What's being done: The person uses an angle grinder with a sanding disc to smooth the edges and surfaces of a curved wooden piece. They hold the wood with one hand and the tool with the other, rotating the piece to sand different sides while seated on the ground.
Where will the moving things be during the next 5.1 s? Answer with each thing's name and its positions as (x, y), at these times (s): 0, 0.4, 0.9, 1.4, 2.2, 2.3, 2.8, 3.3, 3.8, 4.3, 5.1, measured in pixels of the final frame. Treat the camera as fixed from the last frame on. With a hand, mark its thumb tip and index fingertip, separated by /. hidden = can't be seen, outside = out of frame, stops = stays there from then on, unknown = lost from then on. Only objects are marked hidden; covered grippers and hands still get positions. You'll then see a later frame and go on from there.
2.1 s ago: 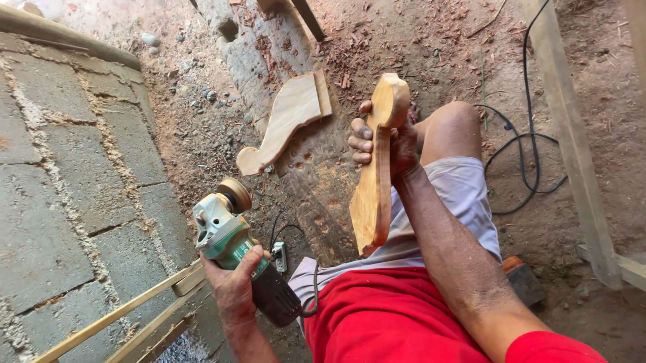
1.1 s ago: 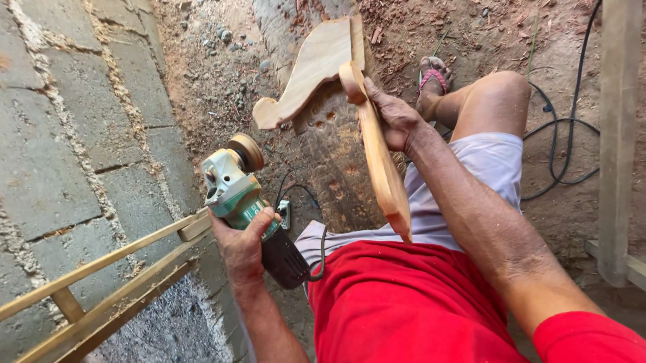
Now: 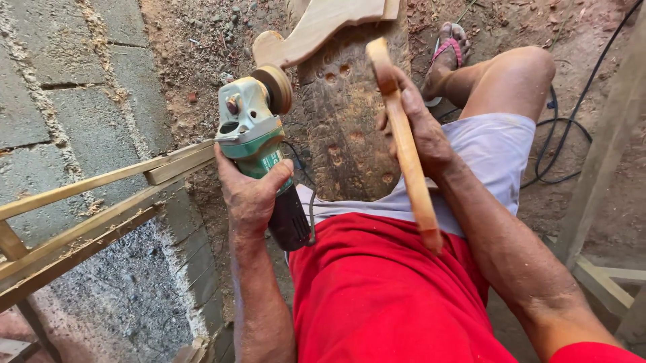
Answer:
green angle grinder with sanding disc: (261, 157) (262, 163) (277, 166) (357, 173) (385, 172) (386, 172) (390, 173) (365, 168) (371, 172) (387, 174) (328, 164)
curved wooden piece: (406, 149) (423, 86) (410, 100) (423, 117) (386, 113) (385, 113) (386, 113) (427, 121) (438, 122) (388, 112) (422, 120)
left hand: (288, 164)/(238, 129) (287, 167)/(237, 135) (301, 172)/(255, 134) (366, 192)/(336, 129) (393, 195)/(366, 126) (395, 196)/(369, 124) (399, 201)/(371, 127) (376, 186)/(341, 123) (379, 188)/(351, 127) (400, 197)/(371, 126) (343, 180)/(307, 125)
right hand: (409, 92)/(388, 84) (470, 60)/(422, 60) (535, 81)/(478, 58) (512, 104)/(501, 112) (525, 114)/(514, 120) (524, 113)/(513, 120) (520, 113)/(509, 119) (522, 115)/(511, 117) (519, 116)/(509, 119) (519, 116)/(510, 118) (530, 115)/(518, 118)

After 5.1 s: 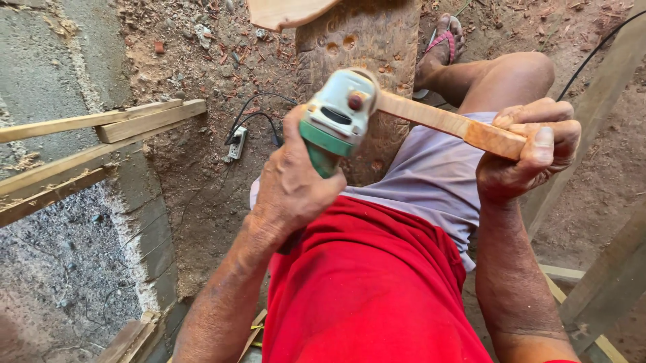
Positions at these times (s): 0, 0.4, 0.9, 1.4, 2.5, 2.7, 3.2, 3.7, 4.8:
green angle grinder with sanding disc: (323, 151) (315, 146) (331, 150) (293, 132) (292, 132) (306, 135) (299, 128) stops
curved wooden piece: (429, 116) (434, 120) (438, 120) (431, 117) (436, 118) (438, 118) (442, 115) (445, 117) (449, 117)
left hand: (338, 171)/(305, 104) (331, 162)/(290, 96) (346, 170)/(315, 104) (312, 151)/(276, 99) (311, 149)/(279, 103) (322, 155)/(289, 100) (318, 146)/(289, 100) (322, 147)/(294, 100) (321, 144)/(296, 101)
right hand: (546, 128)/(529, 128) (518, 153)/(521, 134) (520, 140)/(524, 137) (529, 142)/(532, 136) (545, 142)/(543, 138) (547, 141)/(545, 138) (562, 140)/(555, 137) stops

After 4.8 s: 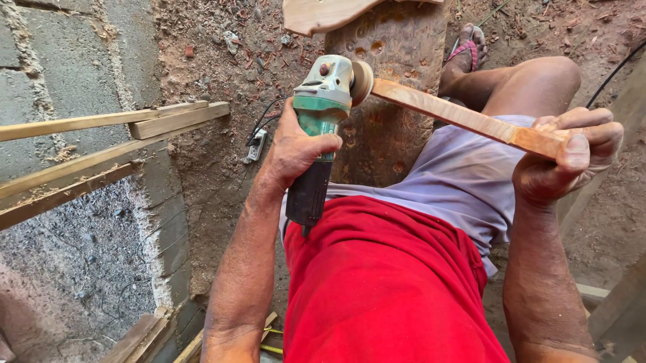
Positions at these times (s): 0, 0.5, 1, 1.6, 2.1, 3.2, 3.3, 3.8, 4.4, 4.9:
green angle grinder with sanding disc: (318, 123) (331, 136) (325, 135) (341, 142) (306, 130) (240, 149) (241, 152) (256, 150) (321, 153) (389, 147)
curved wooden piece: (462, 117) (449, 116) (446, 115) (448, 115) (444, 117) (401, 141) (400, 143) (406, 125) (416, 123) (447, 119)
left hand: (336, 141)/(312, 100) (347, 154)/(315, 95) (342, 154)/(312, 96) (356, 160)/(326, 97) (326, 147)/(293, 97) (266, 159)/(227, 118) (267, 160)/(227, 118) (285, 163)/(241, 117) (346, 167)/(316, 111) (401, 168)/(390, 92)
right hand: (580, 137)/(568, 139) (550, 133)/(550, 136) (544, 134)/(544, 135) (540, 132)/(540, 135) (540, 142)/(536, 140) (439, 180)/(457, 140) (436, 180)/(451, 143) (450, 166)/(458, 121) (461, 162)/(488, 127) (450, 152)/(478, 111)

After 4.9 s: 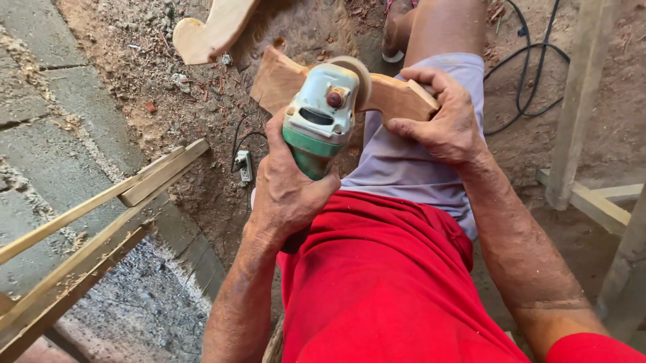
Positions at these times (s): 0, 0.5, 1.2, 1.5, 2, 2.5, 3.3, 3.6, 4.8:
green angle grinder with sanding disc: (311, 156) (332, 152) (314, 142) (298, 139) (315, 142) (293, 141) (334, 152) (336, 153) (323, 150)
curved wooden piece: (376, 95) (308, 90) (378, 95) (360, 92) (376, 92) (354, 92) (313, 94) (314, 94) (299, 94)
left hand: (332, 171)/(289, 104) (353, 164)/(315, 99) (346, 152)/(299, 95) (324, 153)/(282, 95) (339, 159)/(299, 98) (316, 155)/(271, 102) (350, 168)/(318, 98) (351, 168)/(318, 99) (342, 170)/(307, 103)

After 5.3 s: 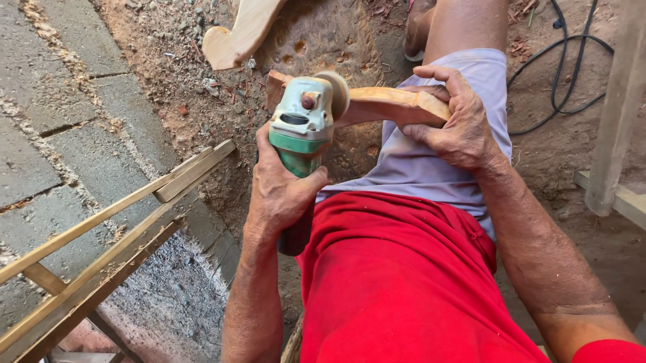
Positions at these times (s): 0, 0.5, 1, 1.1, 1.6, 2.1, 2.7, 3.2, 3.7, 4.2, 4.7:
green angle grinder with sanding disc: (299, 157) (300, 155) (340, 150) (341, 150) (301, 148) (254, 177) (212, 205) (210, 209) (228, 194) (250, 174) (296, 160)
curved wooden piece: (363, 103) (363, 102) (404, 101) (404, 102) (361, 100) (331, 107) (301, 92) (310, 67) (328, 63) (339, 84) (358, 102)
left hand: (321, 170)/(280, 119) (320, 167)/(277, 120) (367, 160)/(325, 107) (367, 160)/(327, 105) (323, 162)/(281, 115) (280, 182)/(234, 148) (237, 206)/(182, 184) (235, 209)/(184, 185) (253, 196)/(206, 171) (275, 177)/(225, 144) (317, 174)/(272, 124)
right hand: (403, 133)/(417, 72) (404, 132)/(418, 74) (402, 131)/(419, 71) (401, 131)/(419, 71) (401, 131)/(415, 72) (380, 142)/(375, 82) (364, 113)/(366, 105) (371, 77)/(361, 103) (386, 74)/(384, 84) (391, 108)/(397, 85) (402, 132)/(404, 87)

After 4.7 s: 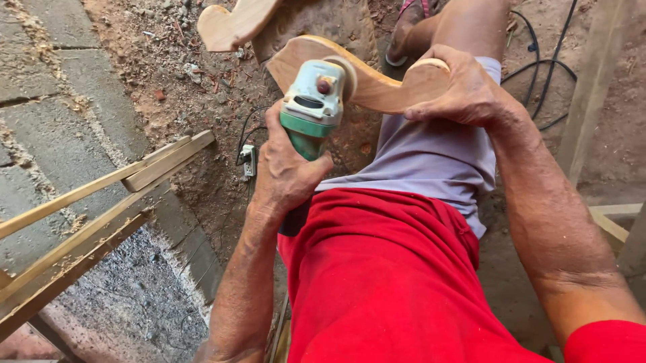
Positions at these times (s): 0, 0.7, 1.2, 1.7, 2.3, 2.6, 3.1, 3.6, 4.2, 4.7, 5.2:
green angle grinder with sanding disc: (305, 138) (345, 132) (333, 121) (286, 98) (334, 127) (345, 128) (300, 111) (280, 117) (317, 146) (289, 140) (231, 121)
curved wooden piece: (366, 87) (336, 69) (386, 93) (364, 81) (392, 94) (334, 70) (365, 89) (363, 88) (310, 79) (353, 96) (345, 92)
left hand: (325, 153)/(282, 99) (363, 151)/(328, 87) (351, 141)/(315, 81) (311, 114)/(267, 64) (347, 145)/(316, 82) (359, 147)/(331, 83) (323, 131)/(284, 73) (301, 133)/(257, 77) (333, 164)/(301, 99) (312, 156)/(272, 96) (261, 135)/(216, 94)
right hand: (409, 118)/(412, 75) (415, 118)/(419, 75) (419, 116)/(420, 75) (421, 119)/(423, 76) (415, 119)/(417, 77) (414, 122)/(416, 80) (414, 124)/(416, 80) (415, 124)/(418, 82) (397, 123)/(395, 82) (399, 124)/(396, 81) (410, 123)/(404, 83)

